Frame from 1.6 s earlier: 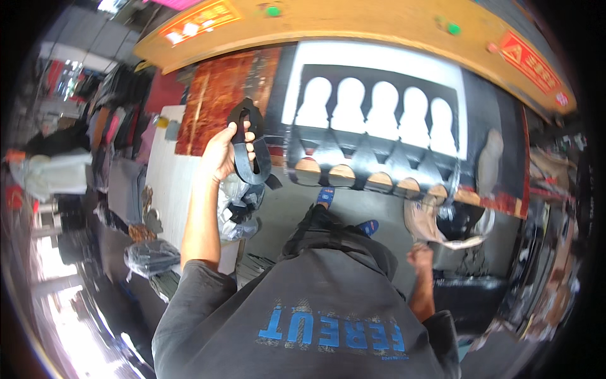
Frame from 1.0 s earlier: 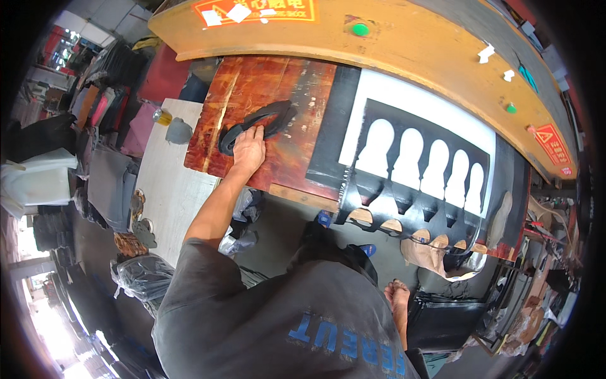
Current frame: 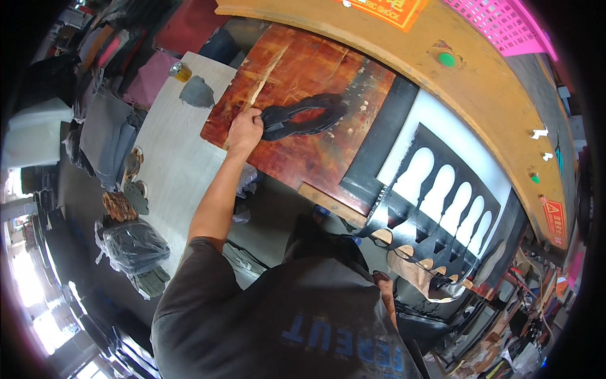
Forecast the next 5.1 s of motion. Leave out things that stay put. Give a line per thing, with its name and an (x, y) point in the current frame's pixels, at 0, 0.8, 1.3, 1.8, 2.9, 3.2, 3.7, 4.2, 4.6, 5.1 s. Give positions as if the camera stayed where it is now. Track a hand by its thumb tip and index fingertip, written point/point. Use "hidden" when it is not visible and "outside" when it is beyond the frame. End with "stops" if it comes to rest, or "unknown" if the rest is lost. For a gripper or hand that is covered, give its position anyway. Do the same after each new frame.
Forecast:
bunch of black cut rubber pieces: (303, 116) (335, 103) (336, 101) (348, 102) (376, 82) stops
black sheet with sole-shaped holes: (431, 213) (431, 213) (431, 213) (431, 213) (416, 201) (433, 210) (416, 294) (340, 350) (314, 349) (314, 349)
left hand: (257, 114)/(257, 109) (309, 123)/(309, 91) (283, 111)/(284, 83) (307, 116)/(317, 85) (374, 161)/(368, 169) (428, 209)/(421, 203) (472, 297)/(469, 290) outside (356, 363)/(357, 357) (402, 303)/(400, 300)
right hand: (373, 275)/(373, 278) (365, 279)/(363, 280) (357, 285)/(359, 287) (363, 276)/(363, 276) (471, 255)/(472, 257) (476, 260)/(469, 260) (393, 350)/(394, 343) outside outside (363, 348)/(361, 346)

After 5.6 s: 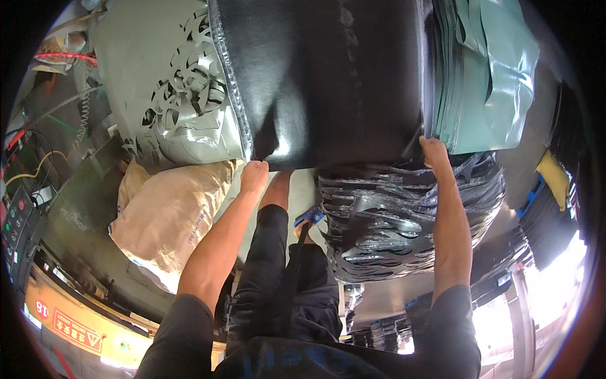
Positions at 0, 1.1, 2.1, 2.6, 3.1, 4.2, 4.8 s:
large black rubber sheet: (327, 76) (339, 83) (241, 288) (204, 350) (186, 324) (163, 330) (164, 327)
left hand: (264, 162)/(264, 171) (233, 137)/(253, 145) (194, 350)/(193, 340) (235, 364)/(238, 358) (209, 340)/(215, 336) (192, 334)/(193, 333) (185, 326)/(187, 328)
right hand: (414, 143)/(423, 144) (535, 197)/(513, 191) (344, 277)/(348, 262) (184, 347)/(177, 337) (151, 319)/(149, 314) (123, 311)/(114, 302) (127, 305)/(111, 297)

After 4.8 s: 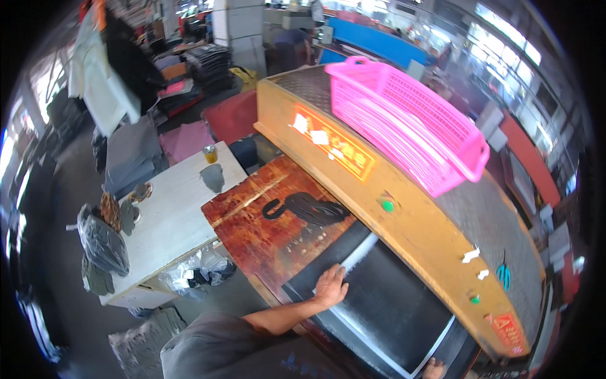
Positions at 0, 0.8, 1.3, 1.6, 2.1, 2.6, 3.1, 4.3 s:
grey sole-shaped cutting die: hidden hidden outside (427, 371) (363, 281) (362, 282) (359, 283) (358, 285)
red wooden sliding press table with cutting pad: (355, 280) (355, 280) (355, 280) (355, 280) (355, 280) (355, 280) (343, 296) (343, 301)
left hand: (346, 284)/(342, 267) (336, 286)/(336, 274) (323, 287)/(324, 273) (325, 289)/(323, 273) (326, 286)/(329, 278) (325, 285)/(327, 280) (312, 292)/(316, 289) (317, 288)/(319, 281)
right hand: (427, 358)/(442, 356) (424, 360)/(429, 358) outside/(439, 378) (426, 363)/(439, 364) (356, 275)/(383, 269) (348, 278)/(380, 272) (350, 286)/(367, 286) (340, 308)/(362, 302)

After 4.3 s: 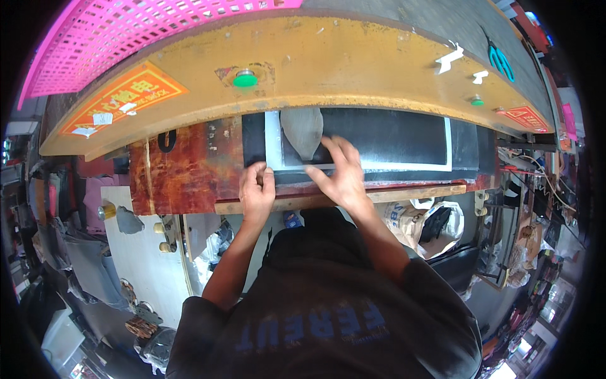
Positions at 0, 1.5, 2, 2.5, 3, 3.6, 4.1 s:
grey sole-shaped cutting die: (303, 130) hidden hidden (340, 129) (385, 168) (381, 126) hidden
red wooden sliding press table with cutting pad: (308, 156) (333, 130) (328, 133) (333, 162) (334, 179) (343, 149) (357, 130)
left hand: (271, 171)/(265, 163) (312, 141)/(309, 140) (313, 139)/(309, 140) (323, 178)/(319, 181) (326, 222)/(324, 223) (328, 181)/(326, 180) (329, 140)/(326, 141)
right hand: (309, 169)/(324, 142) (412, 124)/(423, 113) (375, 139)/(376, 138) (325, 156)/(335, 125) (376, 202)/(379, 179) (360, 151)/(373, 126) (433, 120)/(449, 109)

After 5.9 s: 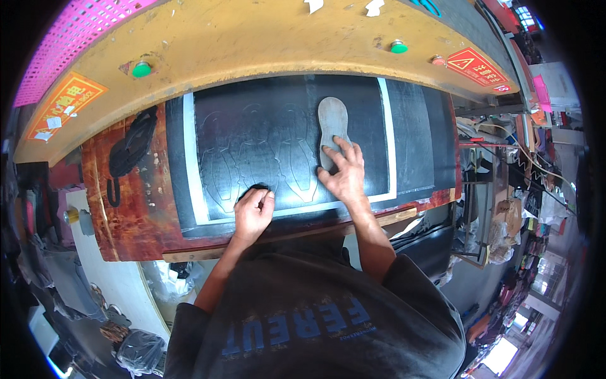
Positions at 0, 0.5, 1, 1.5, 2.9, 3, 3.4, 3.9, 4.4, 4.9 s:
grey sole-shaped cutting die: (332, 135) (338, 79) (338, 79) (338, 79) (370, 113) (369, 105) (366, 102) (362, 98) (359, 94) (378, 135)
red wooden sliding press table with cutting pad: (279, 161) (281, 125) (278, 111) (283, 116) (288, 145) (287, 134) (275, 113) (258, 108) (280, 131) (264, 147)
left hand: (271, 194)/(268, 196) (277, 165)/(276, 161) (274, 121)/(274, 120) (278, 132)/(275, 133) (292, 179)/(286, 183) (289, 169)/(285, 171) (286, 133)/(286, 131) (289, 112)/(288, 113) (274, 151)/(274, 145) (203, 183)/(195, 182)
right hand: (323, 170)/(326, 148) (369, 100)/(383, 90) (345, 102)/(342, 88) (327, 127)/(326, 125) (363, 137)/(375, 121) (377, 125)/(388, 112) (367, 72)/(380, 58) (335, 107)/(336, 106) (361, 121)/(368, 112) (369, 148)/(379, 123)

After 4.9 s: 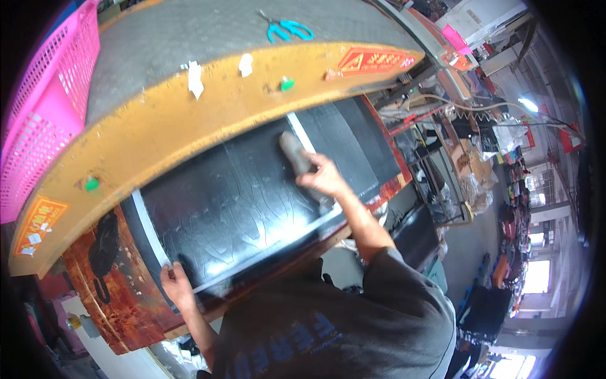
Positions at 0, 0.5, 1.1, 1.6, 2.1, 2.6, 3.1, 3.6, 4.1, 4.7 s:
large black rubber sheet: (232, 199) (237, 201) (233, 194) (232, 216) (232, 208) (245, 208) (240, 215) (237, 199) (238, 201) (242, 209)
grey sole-shaped cutting die: (303, 166) (355, 184) (359, 196) stops
black rubber sole cutout: hidden hidden hidden (200, 261) (218, 255) (214, 171) hidden hidden hidden hidden
black rubber sole cutout: hidden hidden hidden hidden hidden hidden (228, 253) (228, 253) (238, 183) hidden
left hand: (175, 263)/(168, 264) (178, 265)/(182, 272) (188, 264)/(189, 262) (196, 281)/(211, 277) (197, 283)/(211, 288) (200, 284)/(204, 291) (209, 290)/(208, 289) (228, 263)/(232, 269) (244, 285)/(242, 280) (252, 261)/(256, 264)
right hand: (300, 180)/(302, 154) (350, 198)/(353, 183) (333, 194)/(336, 193) (239, 282)/(204, 272) (205, 254)/(201, 249) (213, 170)/(208, 167) (232, 204)/(214, 194) (262, 280)/(234, 264) (237, 192)/(246, 184) (285, 266)/(260, 257)

